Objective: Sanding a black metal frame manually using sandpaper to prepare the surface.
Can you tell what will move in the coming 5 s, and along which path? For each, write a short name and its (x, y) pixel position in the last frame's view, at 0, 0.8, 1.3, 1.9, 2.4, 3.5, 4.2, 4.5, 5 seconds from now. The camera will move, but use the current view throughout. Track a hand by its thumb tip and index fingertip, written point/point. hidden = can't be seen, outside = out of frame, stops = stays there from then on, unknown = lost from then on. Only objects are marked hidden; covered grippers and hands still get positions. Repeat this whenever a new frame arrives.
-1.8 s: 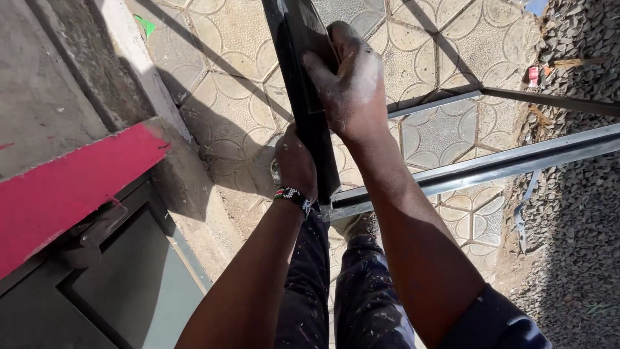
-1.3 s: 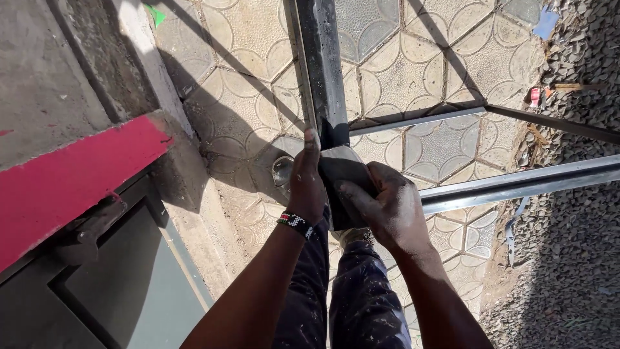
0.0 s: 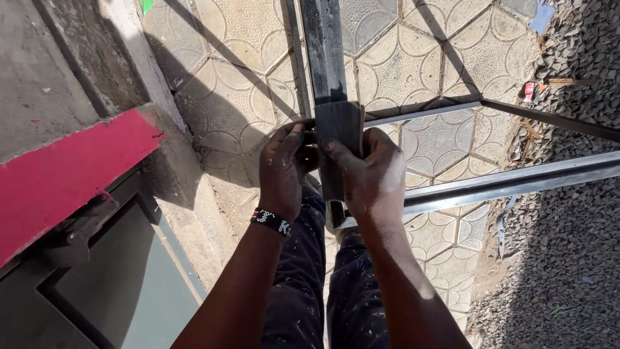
folded dark sandpaper sheet: (338, 138) (375, 43) (357, 163) (350, 168) (350, 158) (340, 141) (369, 107) (365, 82) (367, 84)
left hand: (299, 126)/(311, 121) (320, 156)/(323, 149) (318, 42)/(283, 78) (312, 43)/(288, 82) (313, 47)/(312, 78) (312, 41)/(297, 79) (310, 38)/(301, 82) (299, 49)/(306, 95) (291, 69)/(306, 101)
right hand: (328, 144)/(351, 158) (381, 5)/(396, 7) (348, 149)/(348, 146) (339, 148)/(353, 162) (334, 135)/(346, 155) (330, 115)/(350, 138) (354, 79)/(365, 84) (350, 85)/(361, 85) (352, 114)/(364, 114)

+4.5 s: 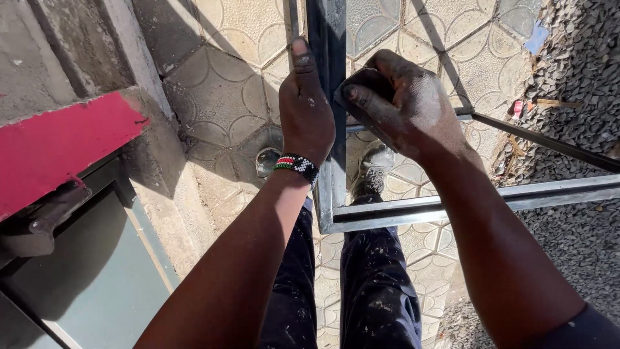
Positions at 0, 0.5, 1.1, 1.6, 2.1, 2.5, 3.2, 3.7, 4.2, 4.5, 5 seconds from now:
folded dark sandpaper sheet: (364, 91) (366, 93) (362, 105) (355, 159) (359, 142) (359, 158) (363, 123) (359, 133) (359, 158) (357, 141) (360, 122)
left hand: (298, 49)/(302, 98) (288, 69)/(301, 103) (282, 84)/(297, 111) (288, 77)/(305, 101) (291, 80)/(306, 104) (291, 79)/(305, 102) (290, 77)/(301, 107) stops
right hand: (349, 92)/(360, 93) (348, 122)/(361, 124) (353, 137)/(381, 134) (344, 167)/(359, 167) (346, 152)/(366, 155) (345, 162)/(365, 166) (352, 150)/(386, 143) (346, 157)/(363, 161) (348, 157)/(375, 157) (350, 162)/(361, 159) (346, 151)/(379, 145)

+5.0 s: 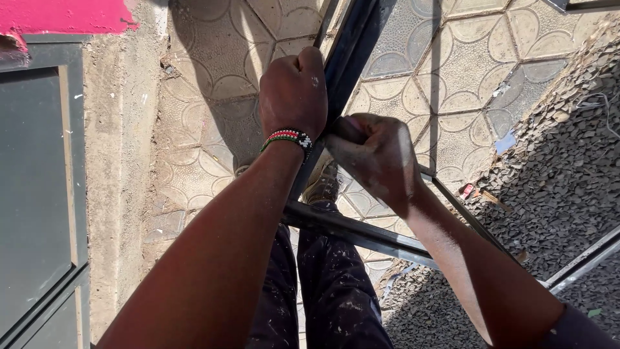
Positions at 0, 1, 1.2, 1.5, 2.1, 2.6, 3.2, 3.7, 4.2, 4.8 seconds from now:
folded dark sandpaper sheet: (349, 130) (370, 149) (362, 157) (363, 160) (368, 162) (365, 165) (354, 131) (326, 170) (330, 169) (312, 184)
right hand: (323, 150)/(356, 157) (362, 143)/(373, 129) (355, 148)/(361, 129) (353, 152)/(362, 123) (357, 155)/(346, 129) (376, 136)/(347, 137) (332, 126)/(348, 119) (315, 161)/(321, 158) (317, 161)/(316, 156) (302, 182)/(303, 176)

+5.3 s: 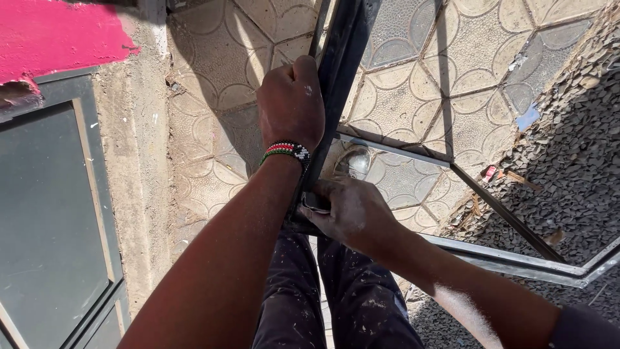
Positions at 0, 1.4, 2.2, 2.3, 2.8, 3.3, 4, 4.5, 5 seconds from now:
folded dark sandpaper sheet: (316, 203) (335, 164) (339, 178) (359, 134) (365, 97) (328, 174) (459, 53) (372, 185) (314, 219)
left hand: (301, 63)/(295, 95) (298, 63)/(294, 96) (299, 66)/(303, 97) (299, 65)/(302, 98) (300, 65)/(302, 97) (298, 69)/(287, 93) (293, 71)/(283, 92) (283, 109)/(302, 108) outside
right hand: (307, 193)/(310, 180) (316, 166)/(337, 170) (317, 159)/(333, 164) (322, 143)/(340, 150) (309, 169)/(329, 168) (313, 176)/(319, 164) (447, 11)/(456, 28) (383, 168)/(373, 157) (315, 215)/(324, 200)

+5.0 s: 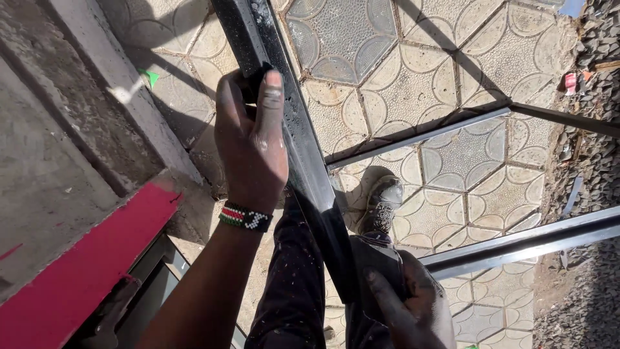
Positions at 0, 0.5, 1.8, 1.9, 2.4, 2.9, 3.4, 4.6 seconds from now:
folded dark sandpaper sheet: (376, 276) (339, 231) (333, 244) (326, 201) (346, 123) (416, 227) (427, 248) (286, 78)
left hand: (272, 84)/(266, 93) (228, 45)/(223, 35) (236, 39)/(251, 50) (233, 45)/(243, 79) (237, 49)/(240, 77) (348, 294)/(324, 257) (348, 262)/(325, 244) (274, 146)/(274, 126)
right hand: (373, 274)/(377, 249) (332, 215)/(332, 199) (317, 220)/(322, 221) (308, 190)/(314, 189) (330, 108)/(336, 93) (409, 206)/(412, 193) (427, 259)/(423, 229) (277, 91)/(289, 76)

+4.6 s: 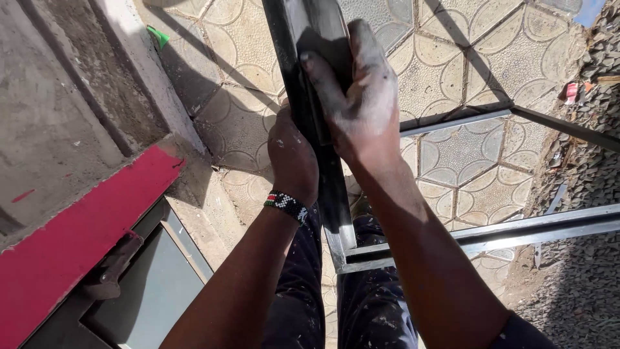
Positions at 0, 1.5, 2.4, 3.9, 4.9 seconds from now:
folded dark sandpaper sheet: (323, 58) outside (357, 169) outside outside
left hand: (291, 124)/(292, 104) (309, 119)/(318, 111) outside/(263, 4) outside/(257, 11) outside
right hand: (313, 70)/(325, 56) (271, 69)/(309, 41) (341, 164)/(347, 157) outside outside/(314, 17)

